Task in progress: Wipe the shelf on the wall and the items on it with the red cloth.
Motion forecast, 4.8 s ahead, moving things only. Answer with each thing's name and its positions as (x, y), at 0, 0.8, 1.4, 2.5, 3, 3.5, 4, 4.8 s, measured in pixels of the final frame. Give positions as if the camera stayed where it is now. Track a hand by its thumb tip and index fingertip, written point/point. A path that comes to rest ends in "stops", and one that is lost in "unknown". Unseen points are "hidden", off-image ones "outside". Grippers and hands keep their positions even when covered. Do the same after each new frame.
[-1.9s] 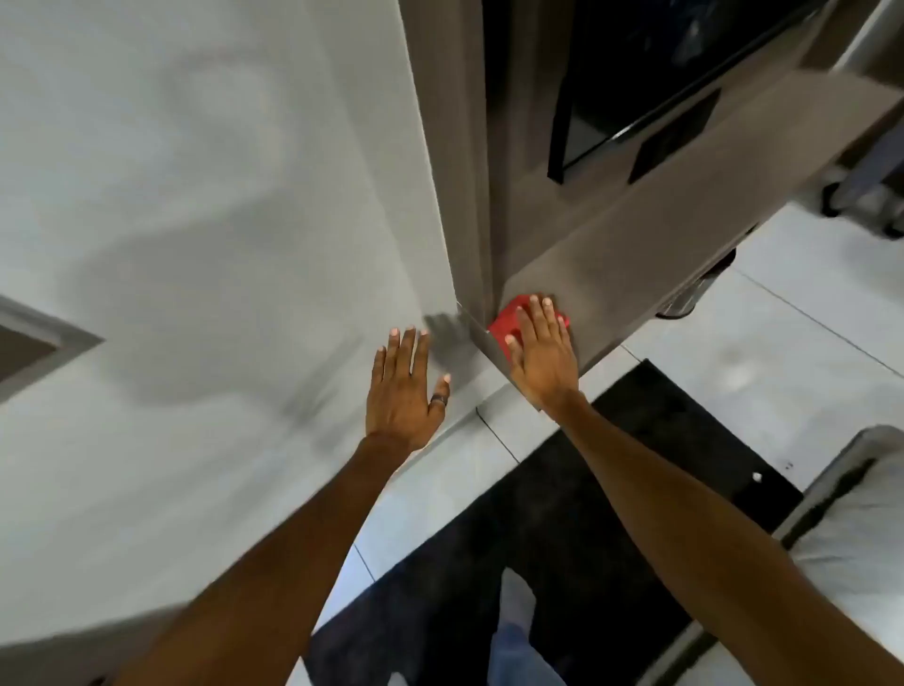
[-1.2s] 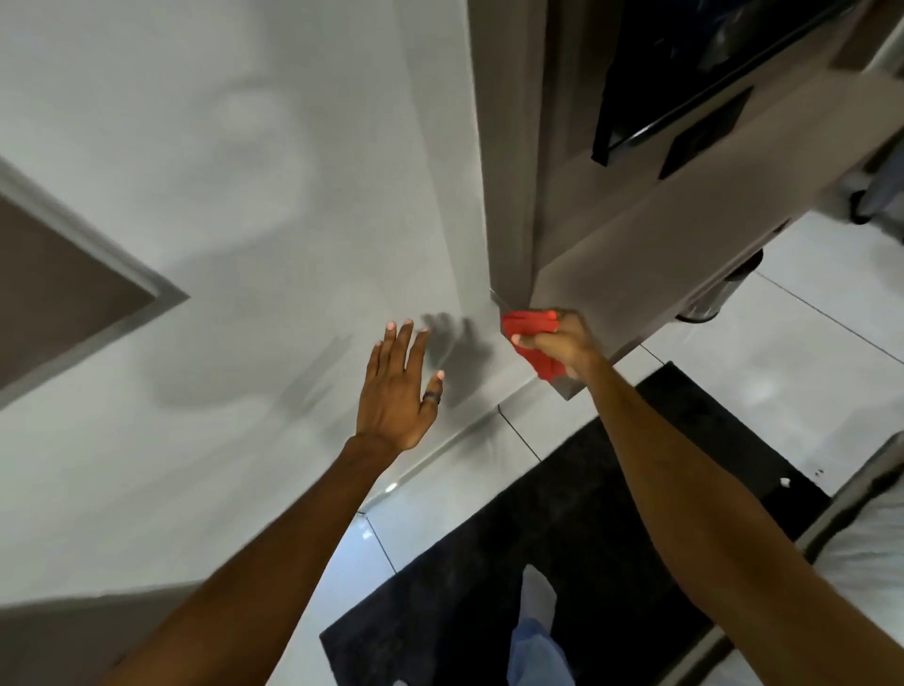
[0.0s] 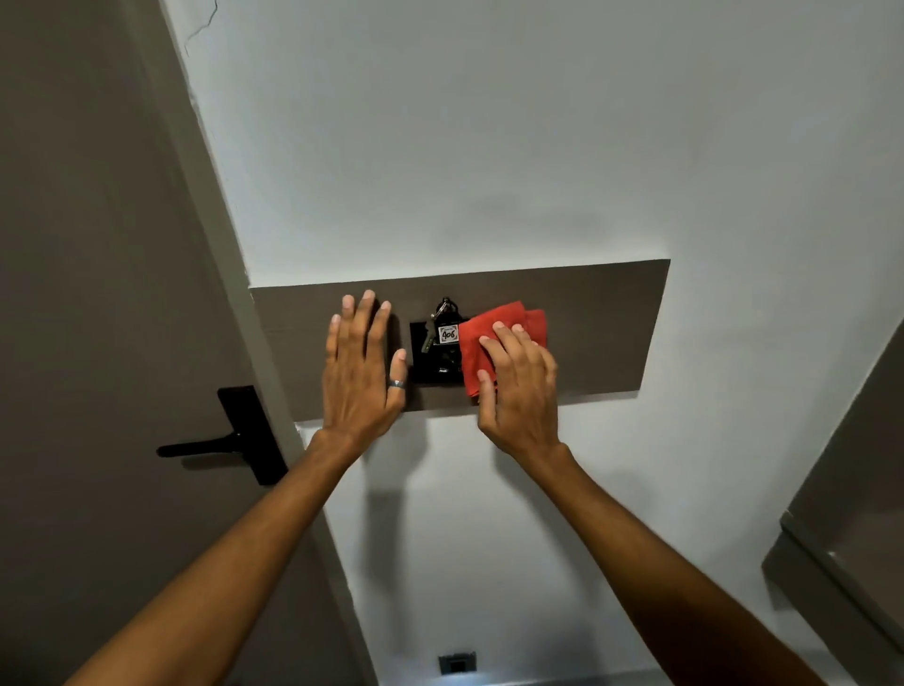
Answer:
red cloth: (501, 345) (506, 339) (508, 330) (513, 325) (511, 327) (512, 347) (521, 323) (508, 335)
left hand: (394, 347)/(376, 301) (395, 327)/(386, 284) stops
right hand: (488, 370)/(491, 332) (467, 350)/(473, 319) (474, 346)/(477, 312) (478, 339)/(478, 310) (476, 339)/(478, 304) (475, 360)/(476, 331) (498, 324)/(513, 301) (471, 352)/(477, 321)

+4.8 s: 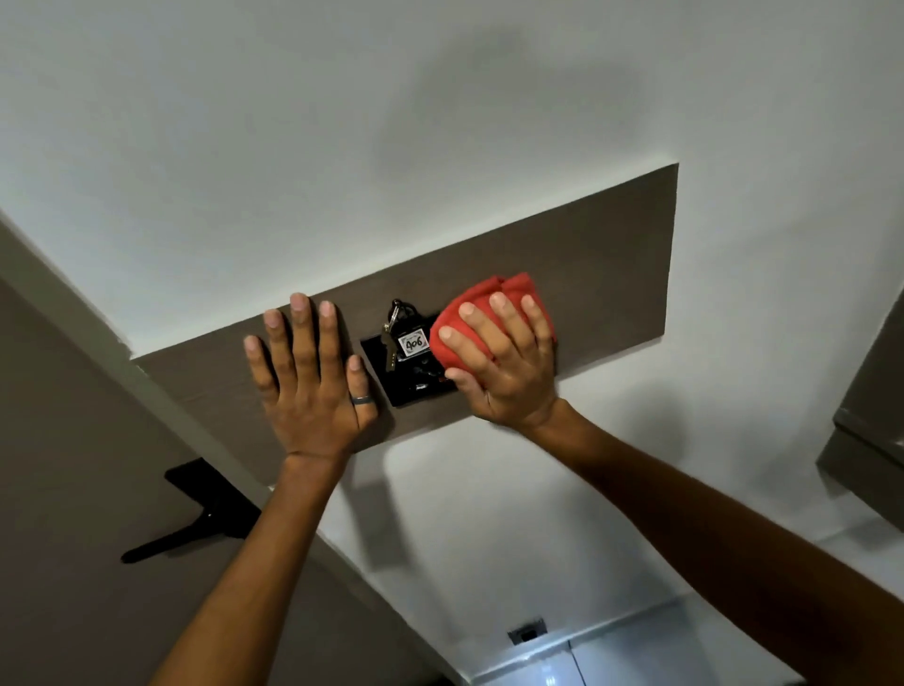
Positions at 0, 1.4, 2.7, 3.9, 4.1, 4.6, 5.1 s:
red cloth: (490, 320) (508, 337) (464, 362) (422, 360) (430, 363) (513, 369) (489, 314)
right hand: (450, 353)/(447, 314) (472, 363)/(469, 329) (421, 383)/(415, 353) (391, 391)/(362, 364) (388, 388)/(375, 358) (496, 380)/(469, 366) (448, 346)/(441, 301)

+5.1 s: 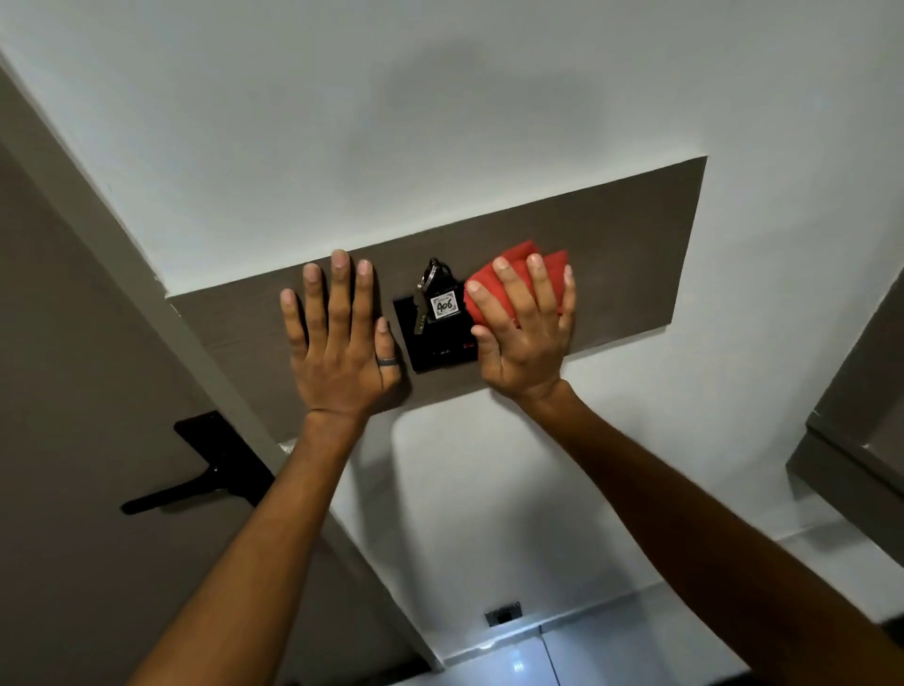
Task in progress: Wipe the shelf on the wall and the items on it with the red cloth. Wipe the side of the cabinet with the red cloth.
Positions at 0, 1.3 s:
red cloth: (518, 286) outside
left hand: (373, 317)/(351, 263) (823, 431)/(799, 397)
right hand: (477, 313)/(473, 271) outside

